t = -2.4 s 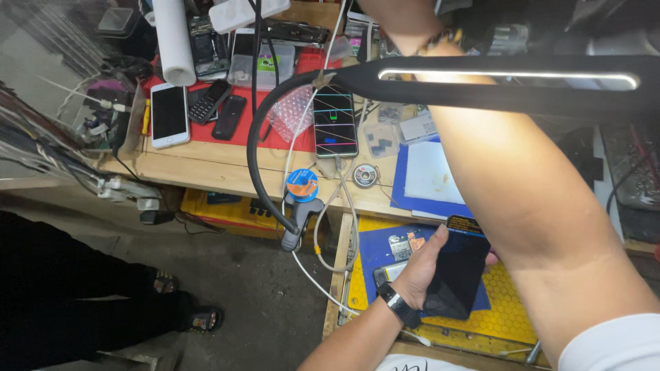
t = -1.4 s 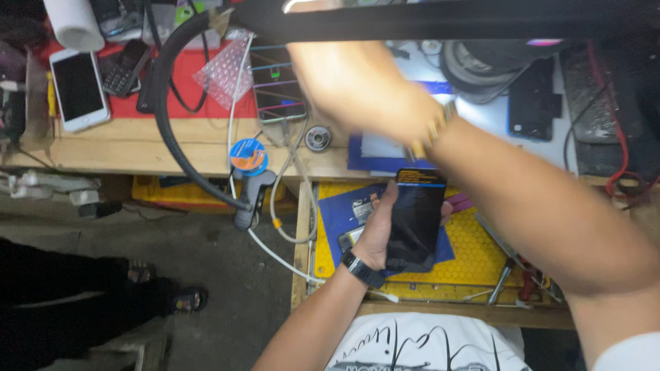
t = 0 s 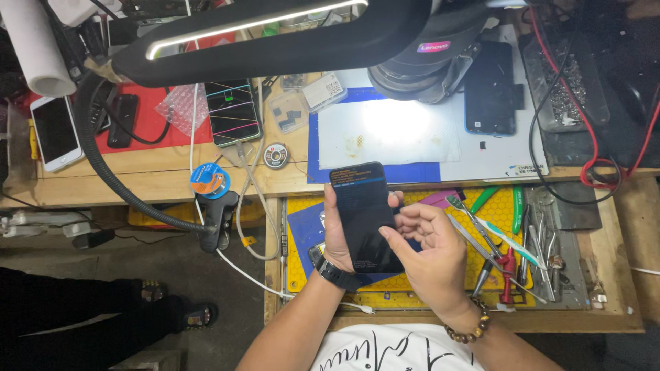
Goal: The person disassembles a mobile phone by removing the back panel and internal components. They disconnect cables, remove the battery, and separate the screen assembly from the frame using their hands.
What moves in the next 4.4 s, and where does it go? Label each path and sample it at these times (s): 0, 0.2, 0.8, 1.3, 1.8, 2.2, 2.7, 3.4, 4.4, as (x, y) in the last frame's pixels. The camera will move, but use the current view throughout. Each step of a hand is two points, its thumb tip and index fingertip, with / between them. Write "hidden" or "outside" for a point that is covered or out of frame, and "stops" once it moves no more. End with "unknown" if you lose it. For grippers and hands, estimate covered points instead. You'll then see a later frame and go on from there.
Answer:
left hand: (324, 184)/(386, 184) (323, 187)/(382, 185) (321, 186)/(384, 197) (325, 185)/(381, 182) (330, 184)/(384, 177) (331, 184)/(402, 184) (329, 178)/(387, 176) (327, 176)/(380, 170) (332, 178)/(385, 172)
right hand: (386, 232)/(403, 211) (383, 236)/(399, 213) (378, 238)/(391, 220) (383, 237)/(394, 218) (388, 235)/(398, 215) (394, 232)/(405, 215) (402, 219)/(410, 201) (428, 191)/(429, 188) (429, 190)/(431, 186)

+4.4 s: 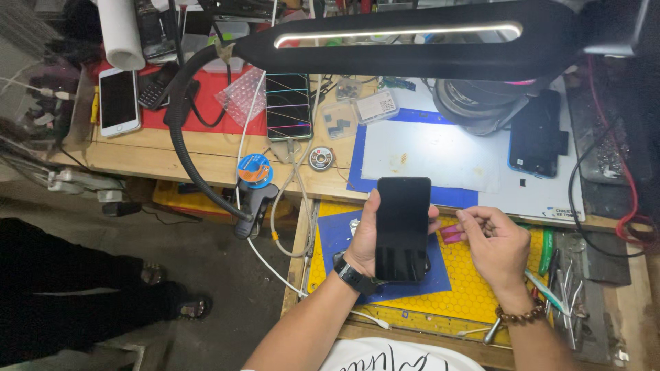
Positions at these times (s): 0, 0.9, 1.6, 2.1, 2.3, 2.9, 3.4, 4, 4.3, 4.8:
right hand: (461, 215)/(463, 212) (429, 270)/(433, 218) outside/(339, 354) (331, 361)/(323, 342) (331, 359)/(322, 343) (332, 355)/(322, 341) (332, 355)/(321, 340) (332, 354)/(323, 340) (334, 347)/(323, 333) (334, 356)/(324, 342)

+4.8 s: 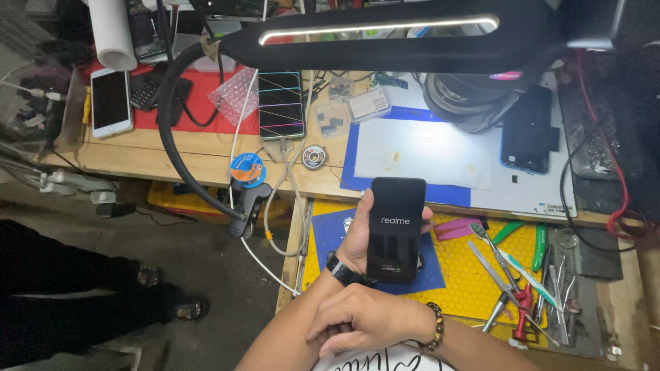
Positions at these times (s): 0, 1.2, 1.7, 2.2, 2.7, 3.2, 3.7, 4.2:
right hand: (324, 352)/(314, 338) (324, 354)/(313, 339) (323, 354)/(312, 339) (336, 367)/(320, 345) (562, 200)/(550, 209) (509, 187)/(522, 183) (519, 181)/(525, 187) (537, 181)/(539, 177)

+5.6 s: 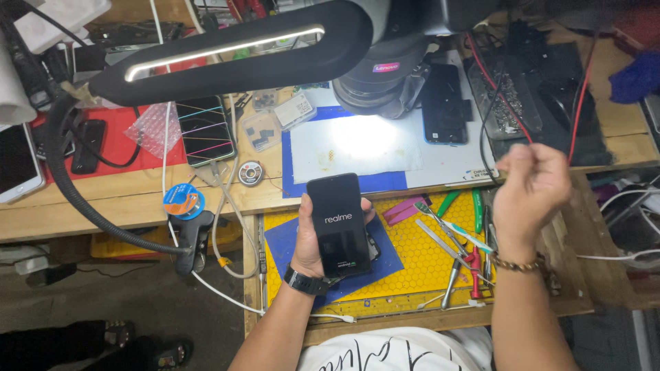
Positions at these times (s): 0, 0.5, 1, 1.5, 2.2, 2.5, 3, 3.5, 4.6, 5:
black Realme smartphone: (339, 225) (334, 225) (338, 225) (335, 225) (337, 224) (335, 220) (339, 221) (340, 222) (344, 212) (342, 211)
left hand: (301, 194)/(351, 188) (297, 195)/(345, 188) (300, 194)/(347, 187) (297, 194)/(346, 186) (300, 193)/(348, 185) (298, 191)/(346, 183) (302, 191)/(349, 182) (303, 192)/(353, 188) (331, 193)/(345, 186) (328, 191)/(344, 185)
right hand: (521, 149)/(518, 158) (556, 347)/(555, 358) (486, 353)/(492, 364) (467, 316)/(471, 316) (503, 296)/(504, 281) (485, 345)/(480, 330) (484, 326)/(485, 318) (360, 240)/(356, 230) (355, 227)/(349, 216) (354, 225)/(347, 215)

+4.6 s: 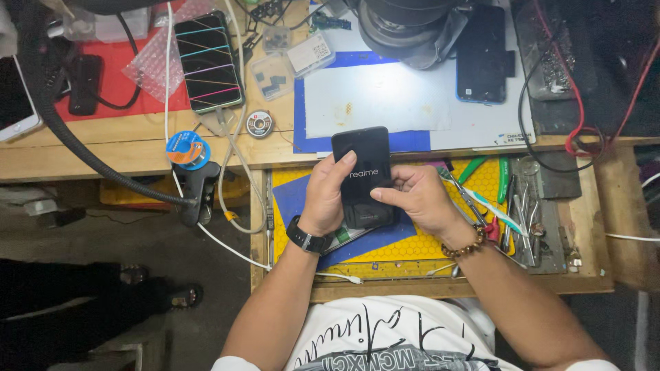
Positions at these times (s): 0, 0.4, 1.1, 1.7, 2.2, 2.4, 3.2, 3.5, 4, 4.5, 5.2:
black Realme smartphone: (365, 177) (363, 176) (363, 176) (363, 177) (362, 174) (362, 175) (364, 175) (364, 176) (358, 176) (310, 154) (290, 139)
opened phone frame with battery: (349, 233) (349, 233) (349, 233) (349, 233) (349, 233) (349, 233) (349, 233) (349, 233) (349, 233) (342, 222) (335, 230)
left hand: (352, 155)/(368, 149) (349, 153)/(367, 148) (350, 155)/(367, 150) (349, 156)/(366, 150) (347, 155)/(366, 149) (348, 156)/(367, 149) (349, 157)/(366, 149) (350, 157)/(367, 151) (343, 156)/(360, 149) (288, 136)/(305, 118) (263, 121)/(287, 100)
right hand: (376, 194)/(369, 182) (374, 192)/(367, 181) (373, 192)/(368, 181) (373, 193)/(368, 181) (375, 192)/(372, 174) (375, 193)/(374, 173) (379, 191)/(378, 176) (379, 190)/(379, 177) (380, 186)/(376, 172) (370, 201)/(365, 186) (344, 204)/(339, 184)

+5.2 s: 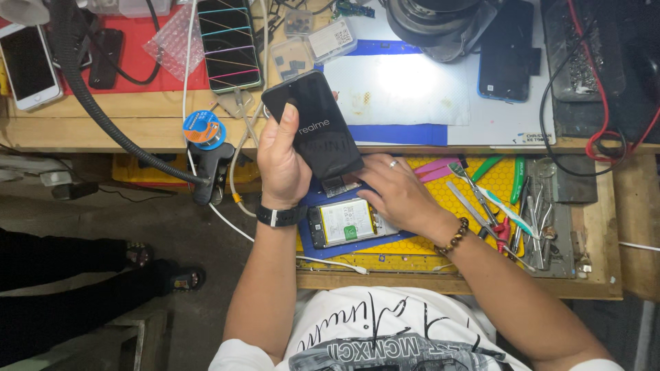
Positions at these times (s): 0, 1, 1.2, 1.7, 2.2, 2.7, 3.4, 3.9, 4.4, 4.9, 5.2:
black Realme smartphone: (313, 127) (342, 137) (368, 143) (395, 153) (403, 157) (403, 158) (395, 156) (397, 153) (392, 158) (398, 160) (398, 158)
opened phone frame with battery: (353, 222) (366, 237) stops
left hand: (288, 107)/(313, 88) (325, 120)/(343, 107) (358, 122)/(375, 113) (392, 131)/(405, 123) (405, 142)/(394, 139) (400, 146)/(399, 119) (392, 142)/(391, 112) (393, 141)/(388, 100) (395, 129)/(391, 113) (393, 135)/(400, 124) (387, 139)/(394, 115)
right hand: (361, 196)/(357, 176) (383, 191)/(382, 181) (409, 176)/(408, 157) (411, 176)/(412, 164) (419, 179)/(421, 168) (417, 179)/(420, 168) (414, 176)/(417, 166) (414, 174)/(417, 164) (411, 179)/(416, 169) stops

